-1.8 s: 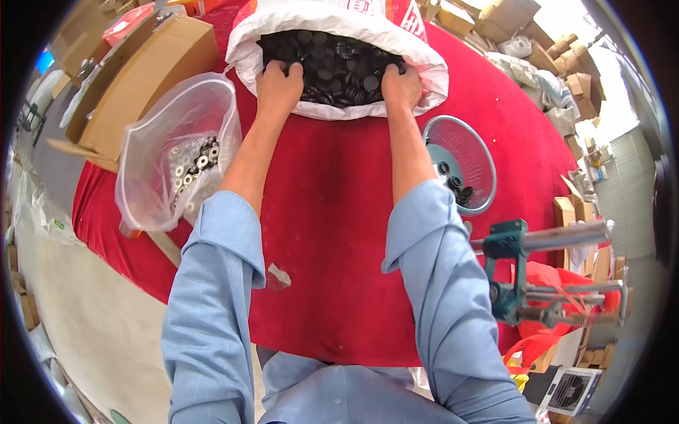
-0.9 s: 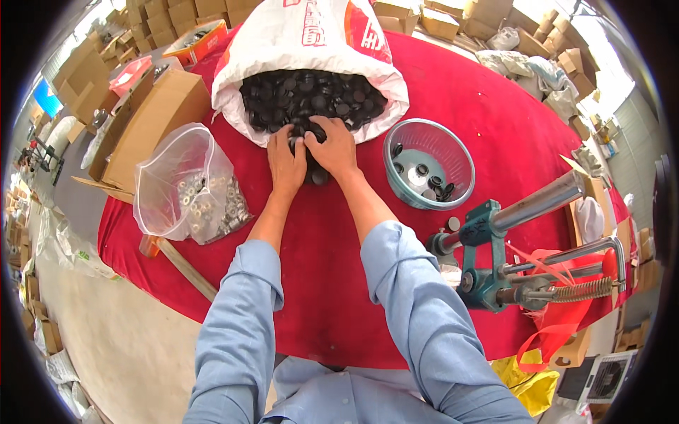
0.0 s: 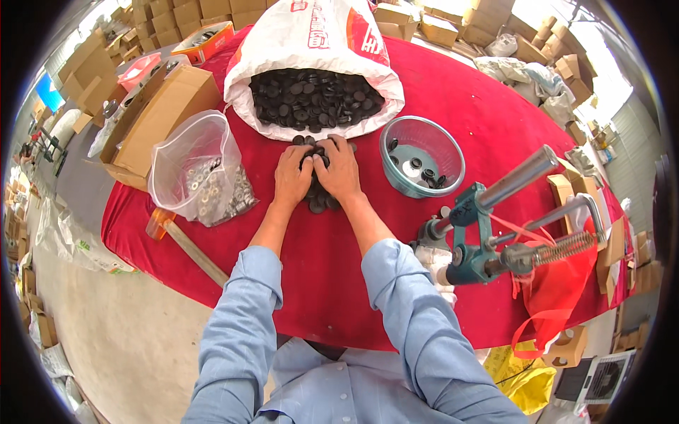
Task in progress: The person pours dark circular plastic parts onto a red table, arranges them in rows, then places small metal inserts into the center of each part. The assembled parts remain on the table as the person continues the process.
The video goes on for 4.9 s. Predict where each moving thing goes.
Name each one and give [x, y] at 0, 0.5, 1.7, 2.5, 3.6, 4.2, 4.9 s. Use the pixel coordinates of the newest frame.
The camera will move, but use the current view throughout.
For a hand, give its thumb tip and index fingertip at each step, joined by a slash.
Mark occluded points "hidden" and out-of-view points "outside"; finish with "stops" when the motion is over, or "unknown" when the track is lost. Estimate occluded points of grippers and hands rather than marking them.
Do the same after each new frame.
pile of black plastic discs: [316, 175] [325, 203] [331, 235] [332, 237] [336, 254] [341, 245] [345, 239]
teal hand press: [474, 235] [474, 235] [474, 235] [474, 235] [482, 244] [519, 258] [521, 258]
left hand: [308, 157]/[310, 148] [311, 180]/[308, 168] [340, 208]/[337, 182] [316, 259]/[307, 225] [321, 297]/[300, 268] [357, 303]/[342, 258] [368, 277]/[368, 239]
right hand: [315, 157]/[322, 142] [336, 178]/[342, 166] [339, 212]/[347, 185] [337, 252]/[349, 221] [449, 270]/[467, 240] [494, 277]/[508, 255] [439, 216]/[448, 197]

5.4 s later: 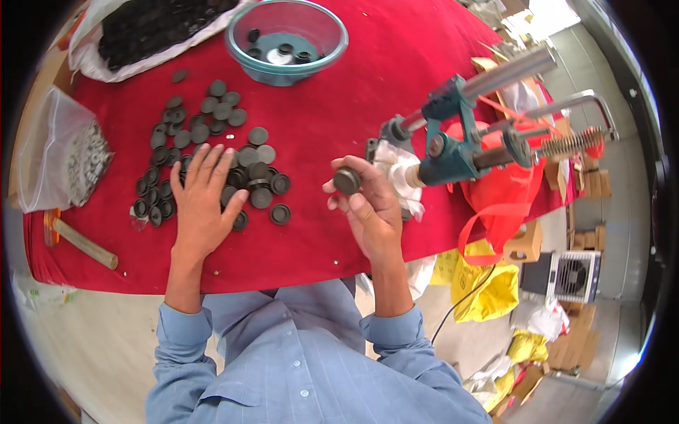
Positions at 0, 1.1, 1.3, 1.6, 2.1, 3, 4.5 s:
pile of black plastic discs: [210, 159] [217, 164] [217, 164] [217, 164] [217, 164] [212, 160] [230, 171]
black plastic disc: [347, 180] [344, 278] [332, 281] [330, 276] [402, 278] hidden hidden
left hand: [238, 193]/[229, 151] [343, 298]/[333, 267] [332, 289]/[320, 272] [329, 278]/[315, 270] [205, 242]/[206, 245] [201, 196]/[183, 152] [190, 83]/[193, 66]
right hand: [353, 193]/[346, 160] [343, 289]/[337, 265] [331, 286]/[327, 266] [327, 277]/[322, 263] [409, 277]/[409, 268] [224, 191]/[216, 145] [272, 109]/[268, 96]

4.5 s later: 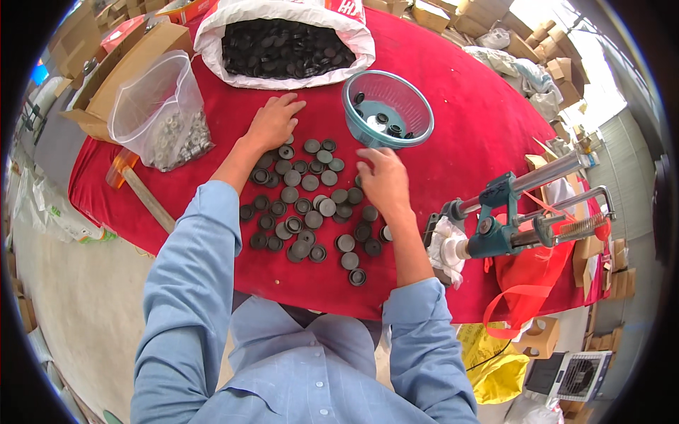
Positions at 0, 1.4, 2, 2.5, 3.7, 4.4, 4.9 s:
black plastic disc: hidden [267, 127] [251, 132] stops
left hand: [295, 117]/[300, 104] [269, 134]/[275, 122] [237, 162]/[238, 149] [285, 143]/[287, 127] [258, 176]/[259, 167] [236, 176]/[236, 167] [258, 205]/[258, 183]
right hand: [361, 166]/[359, 153] [313, 148]/[312, 129] [305, 146]/[306, 126] [288, 148]/[288, 111] [294, 146]/[298, 138] [284, 175]/[284, 164] [278, 172]/[272, 161]

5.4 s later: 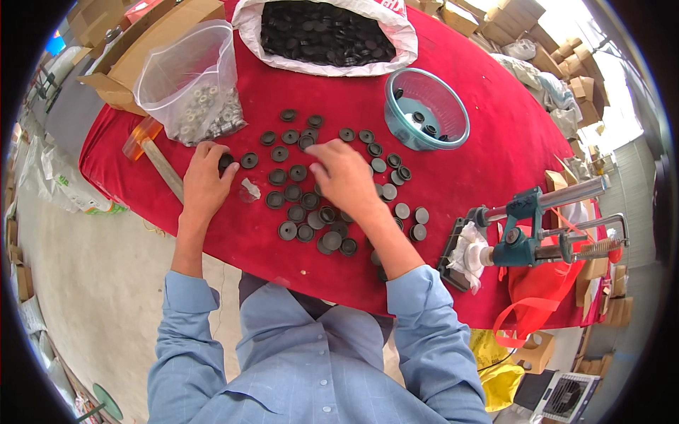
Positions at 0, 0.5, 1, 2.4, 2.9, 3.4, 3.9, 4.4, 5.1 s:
black plastic disc: hidden hidden hidden [319, 161] [237, 212] [243, 213] stops
left hand: [233, 164]/[227, 149] [345, 178]/[346, 159] [344, 183]/[349, 169] [313, 159]/[317, 148] [235, 206]/[237, 196] [323, 197]/[333, 182] [322, 186]/[324, 176] [353, 191]/[358, 177] [343, 187]/[346, 171]
right hand: [315, 170]/[311, 153] [380, 172]/[381, 158] [373, 174]/[379, 161] [359, 222]/[360, 204] [359, 247]/[358, 240] [358, 208]/[353, 191] [421, 191]/[420, 180] [395, 186]/[395, 174] [382, 199]/[389, 179]

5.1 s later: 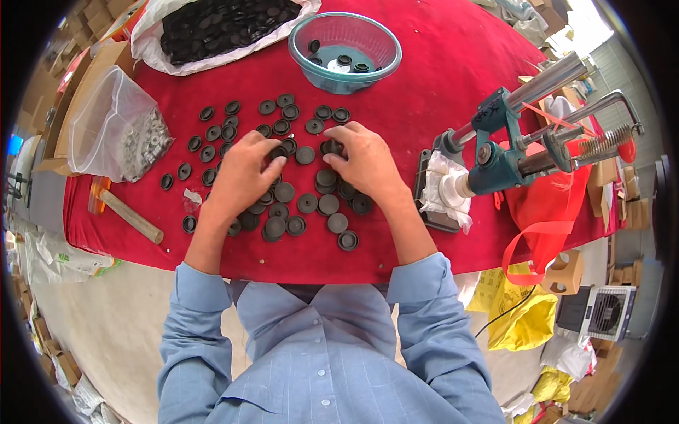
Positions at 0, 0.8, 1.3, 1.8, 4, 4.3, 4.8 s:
left hand: [279, 162]/[278, 144] [285, 158]/[277, 138] [310, 161]/[307, 154] [305, 163]/[302, 150] [329, 220]/[334, 203] [324, 222]/[332, 209] [307, 250]/[309, 236]
right hand: [328, 158]/[329, 136] [361, 155]/[357, 137] [357, 164]/[350, 154] [388, 152]/[387, 139] [382, 178]/[385, 166] [349, 196]/[354, 178] [370, 191]/[375, 177]

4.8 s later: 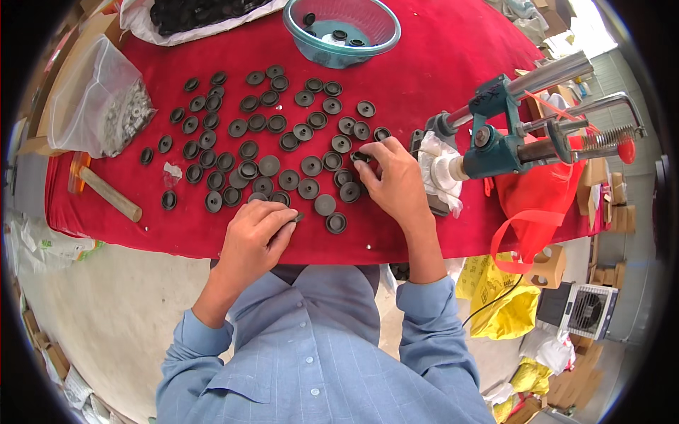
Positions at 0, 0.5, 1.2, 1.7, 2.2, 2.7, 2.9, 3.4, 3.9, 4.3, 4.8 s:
black plastic disc: [361, 157] [386, 160] stops
black plastic disc: hidden [258, 202] [258, 202] [258, 202] [258, 202] [261, 202] [278, 202] [309, 230] stops
black plastic disc: hidden hidden hidden hidden [242, 183] [209, 198] [223, 226] [228, 221] hidden hidden hidden
black plastic disc: hidden hidden hidden hidden hidden hidden hidden [293, 218] [295, 215] [317, 206] [327, 210]
left hand: [291, 228]/[294, 213] [294, 233]/[301, 217] [313, 239]/[317, 214] [194, 223]/[182, 211] [245, 195]/[240, 180] [212, 212]/[203, 185] [227, 235]/[222, 211] [227, 229]/[225, 218] [221, 212]/[216, 201] [213, 214]/[211, 200] [235, 211]/[235, 198]
right hand: [359, 168]/[365, 154] [346, 204]/[350, 187] [307, 177]/[303, 156] [284, 178]/[282, 150] [274, 240]/[265, 232] [264, 211]/[263, 192] [281, 208]/[284, 197] [314, 247]/[311, 235] [290, 229]/[289, 196] [317, 219]/[315, 193] [328, 212]/[331, 186]

